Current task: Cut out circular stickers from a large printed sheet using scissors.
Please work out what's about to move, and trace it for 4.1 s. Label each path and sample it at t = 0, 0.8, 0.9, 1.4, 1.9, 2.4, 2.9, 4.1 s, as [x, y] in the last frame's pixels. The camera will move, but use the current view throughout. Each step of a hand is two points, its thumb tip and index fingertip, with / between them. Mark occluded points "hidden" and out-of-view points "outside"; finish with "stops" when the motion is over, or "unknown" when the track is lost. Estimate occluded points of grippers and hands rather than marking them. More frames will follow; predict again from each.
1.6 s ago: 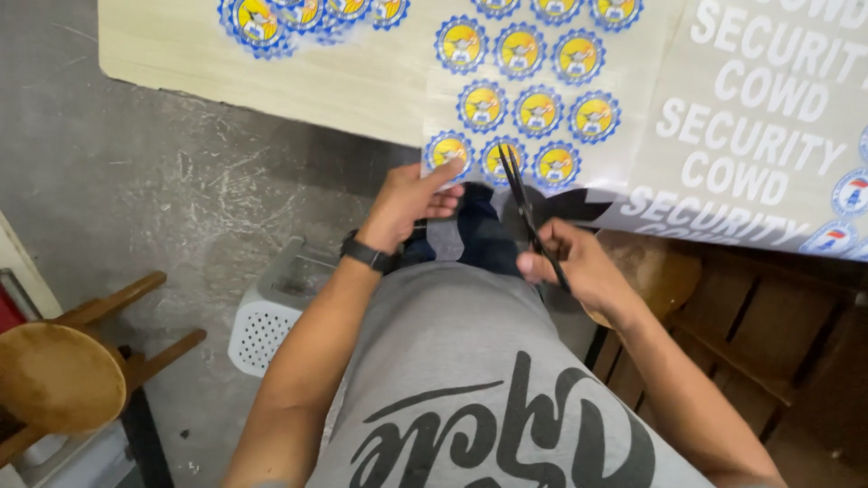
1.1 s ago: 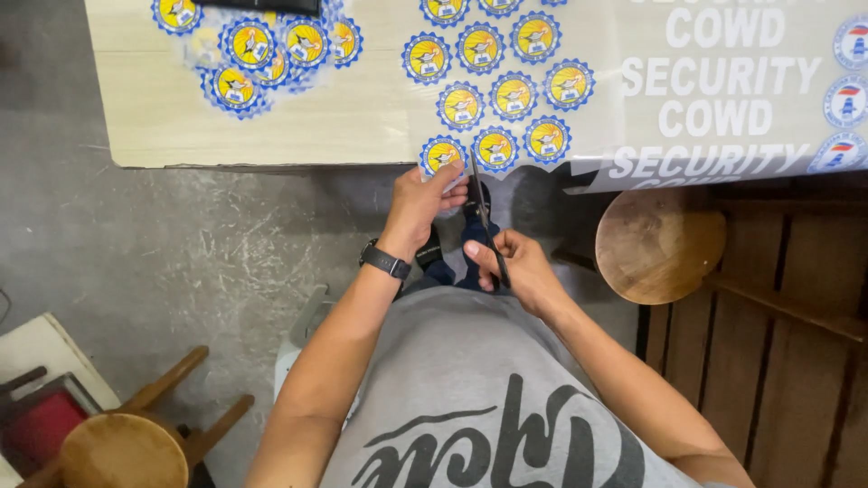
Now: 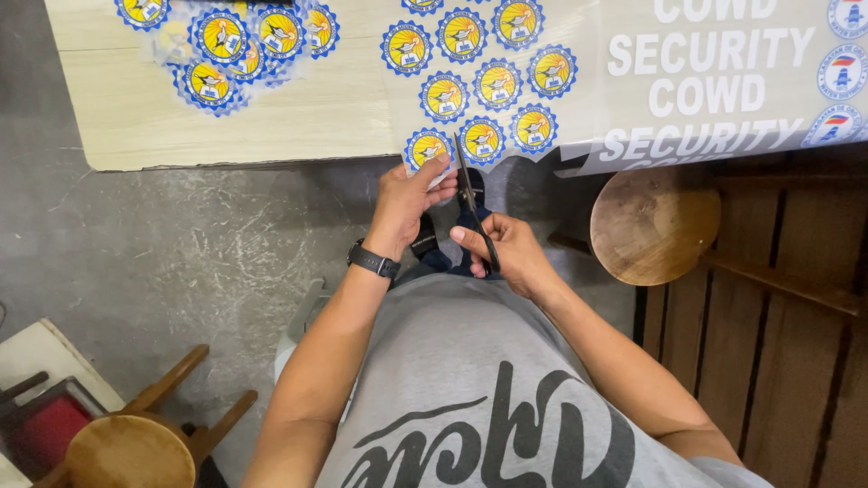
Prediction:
black scissors: [473, 206] [473, 206] [474, 204] [503, 159] [501, 149] [488, 145] [480, 124] [487, 19]
large printed sticker sheet: [563, 79] [561, 81] [558, 81] [540, 39] [527, 8] [530, 4] outside outside
round blue and yellow sticker: [429, 152] [427, 159] [423, 160] [424, 164] [424, 162] [424, 170] [430, 178] [430, 46]
round blue and yellow sticker: [481, 141] [484, 144] [478, 146] [467, 140] [453, 122] [460, 134] [472, 141] [439, 117]
round blue and yellow sticker: [533, 129] [536, 131] [531, 133] [519, 126] [521, 128] [524, 129] [526, 130] [495, 116]
left hand: [449, 153]/[445, 165] [440, 151]/[435, 163] [432, 149]/[429, 162] [431, 148]/[430, 160] [431, 144]/[431, 157] [433, 155]/[433, 166] [443, 164]/[441, 170] [449, 35]/[437, 45]
right hand: [454, 229]/[475, 243] [454, 234]/[475, 242] [460, 234]/[482, 241] [505, 187]/[527, 183] [515, 177]/[533, 165] [513, 170]/[526, 158] [519, 142]/[521, 127] [465, 85]/[485, 71]

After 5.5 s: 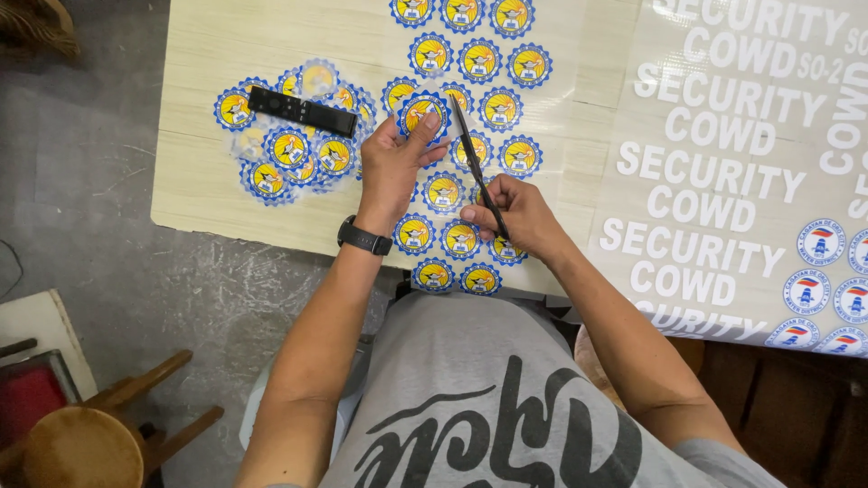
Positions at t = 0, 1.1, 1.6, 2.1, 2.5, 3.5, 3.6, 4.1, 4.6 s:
black scissors: [476, 168] [523, 159] [532, 155] [484, 148] [509, 162] [474, 292] stops
large printed sticker sheet: [542, 156] [542, 156] [542, 156] [530, 180] [525, 168] [540, 217] stops
round blue and yellow sticker: [433, 277] [433, 277] [433, 277] [423, 251] [429, 240] [454, 237] stops
round blue and yellow sticker: [480, 282] [480, 282] [480, 282] [470, 263] [478, 247] [503, 243] stops
left hand: [438, 111]/[433, 121] [456, 320]/[471, 325] [564, 286]/[605, 279] [411, 251]/[412, 265] [433, 222]/[411, 236] [464, 230]/[423, 239] [462, 231]/[435, 239] [461, 234]/[453, 228] [461, 234]/[452, 228]
right hand: [463, 214]/[482, 210] [531, 192]/[555, 167] [530, 185]/[555, 161] [504, 174]/[519, 155] [490, 208]/[520, 183] [456, 313]/[478, 331] stops

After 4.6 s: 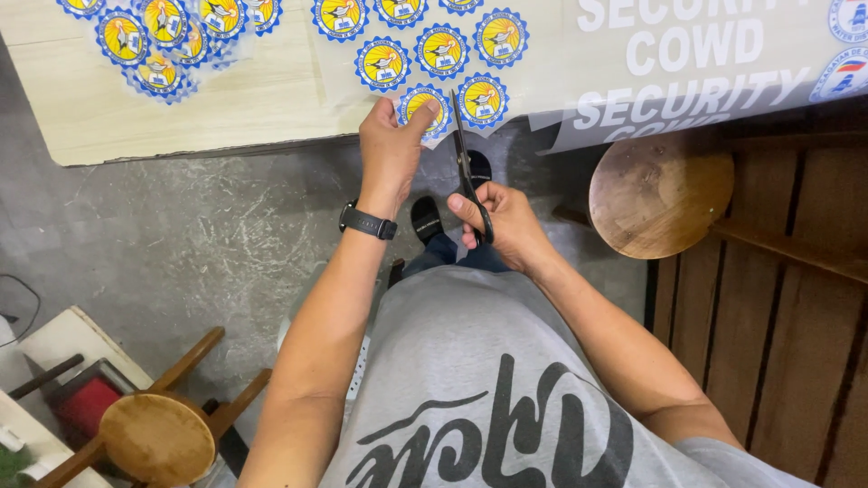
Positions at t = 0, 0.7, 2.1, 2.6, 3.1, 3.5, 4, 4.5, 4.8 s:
black scissors: [467, 168] [478, 166] [515, 105] [504, 77] [499, 58] [481, 71] [429, 8] outside [482, 18]
large printed sticker sheet: [518, 49] [518, 52] outside outside outside outside outside stops
round blue and yellow sticker: [423, 113] [425, 121] [415, 121] [408, 128] [415, 137] [423, 139] hidden hidden hidden
round blue and yellow sticker: [481, 102] [481, 106] [445, 90] [425, 97] [430, 117] [438, 121] [416, 114] stops
left hand: [433, 102]/[422, 100] [430, 112]/[412, 111] [436, 111]/[409, 98] [429, 123]/[416, 101] [442, 126]/[426, 103] [451, 127]/[438, 102] [372, 135]/[382, 135] [425, 43]/[430, 24] [441, 73]/[446, 49]
right hand: [451, 200]/[480, 209] [468, 201]/[487, 209] [549, 134]/[557, 120] [549, 90]/[555, 72] [557, 59]/[553, 36] [541, 66]/[537, 31] [484, 52]/[483, 17] [447, 60]/[462, 24] [470, 71]/[489, 58]

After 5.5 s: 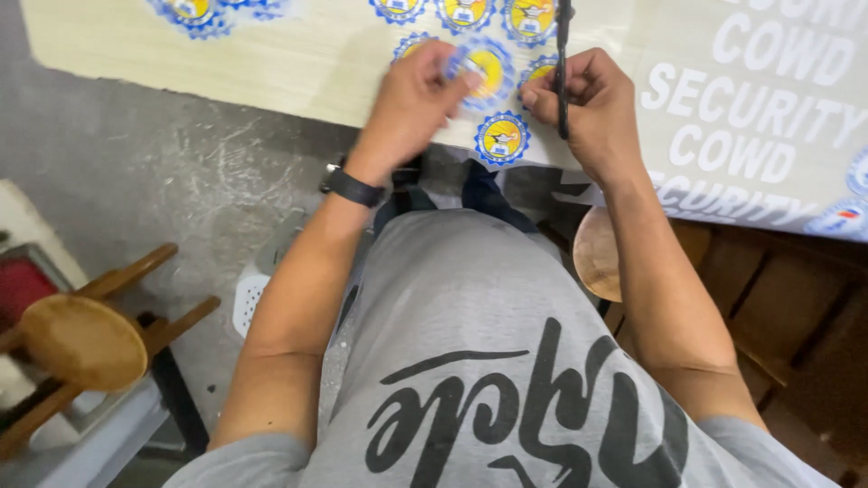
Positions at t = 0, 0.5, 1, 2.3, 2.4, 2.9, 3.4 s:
black scissors: [563, 54] [506, 56] [512, 85] [548, 156] [542, 171] [514, 213] [623, 196]
large printed sticker sheet: [570, 61] [556, 52] [540, 89] [551, 137] [552, 135] [538, 135] [532, 140]
round blue and yellow sticker: [502, 138] [499, 130] [479, 144] [504, 146] [503, 145] [500, 135] [496, 133]
left hand: [465, 76]/[455, 53] [345, 57]/[322, 54] [466, 138]/[473, 140] [488, 149]/[488, 138] [488, 148]/[486, 135] [474, 148]/[490, 134] [451, 150]/[457, 155]
right hand: [523, 95]/[551, 85] [489, 106]/[517, 89] [490, 108]/[523, 95] [507, 174]/[532, 184] [503, 206]/[531, 209] [490, 251]/[511, 254] [563, 224]/[598, 228]

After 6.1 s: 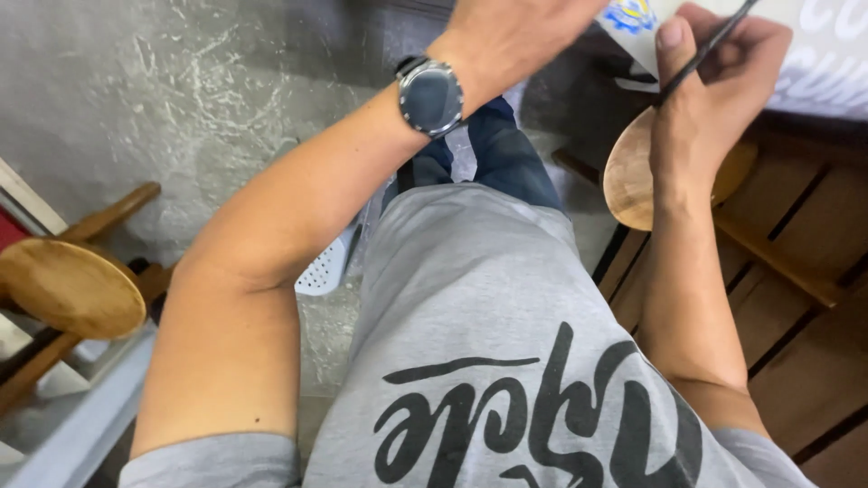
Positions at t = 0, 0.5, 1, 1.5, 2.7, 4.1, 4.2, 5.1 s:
black scissors: [708, 47] [631, 35] [626, 91] [543, 143] [527, 186] [560, 81] [554, 79] [567, 66]
large printed sticker sheet: [665, 27] [568, 23] [586, 30] [578, 46] outside outside outside outside
round blue and yellow sticker: hidden [507, 23] [543, 24] [512, 31] [492, 28] outside [504, 3] [483, 21]
right hand: [673, 20]/[718, 28] [604, 6]/[671, 19] [585, 89]/[624, 99] [515, 184]/[535, 193] [502, 163]/[534, 179] [534, 121]/[547, 128] [533, 121]/[547, 127] [564, 119]/[583, 111]

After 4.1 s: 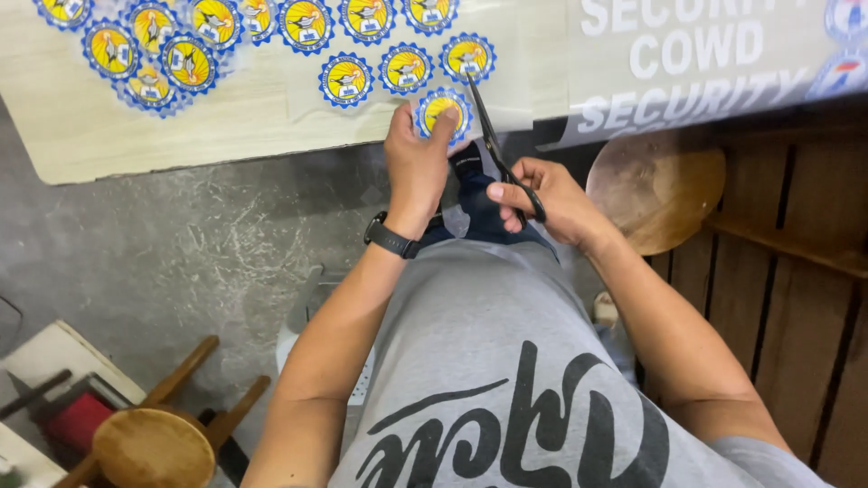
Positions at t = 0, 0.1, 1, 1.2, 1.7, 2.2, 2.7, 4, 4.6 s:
black scissors: [499, 156] [495, 156] [498, 144] [497, 144] [506, 132] [495, 107] [481, 114] outside outside
large printed sticker sheet: [495, 54] [489, 54] [491, 42] [492, 35] [494, 31] [489, 33] [492, 27] outside outside
round blue and yellow sticker: [442, 115] [436, 120] [425, 136] [421, 139] [420, 149] [416, 158] [424, 165] [252, 43] hidden
left hand: [454, 106]/[433, 102] [448, 108]/[422, 102] [436, 127]/[398, 112] [430, 133]/[382, 111] [435, 145]/[391, 112] [432, 154]/[396, 118] [438, 163]/[406, 123] [272, 31]/outside [308, 7]/[297, 46]
right hand: [490, 190]/[506, 192] [490, 190]/[506, 191] [510, 182]/[526, 171] [514, 182]/[527, 171] [537, 167]/[545, 149] [542, 128]/[551, 100] [528, 131]/[537, 99] outside outside

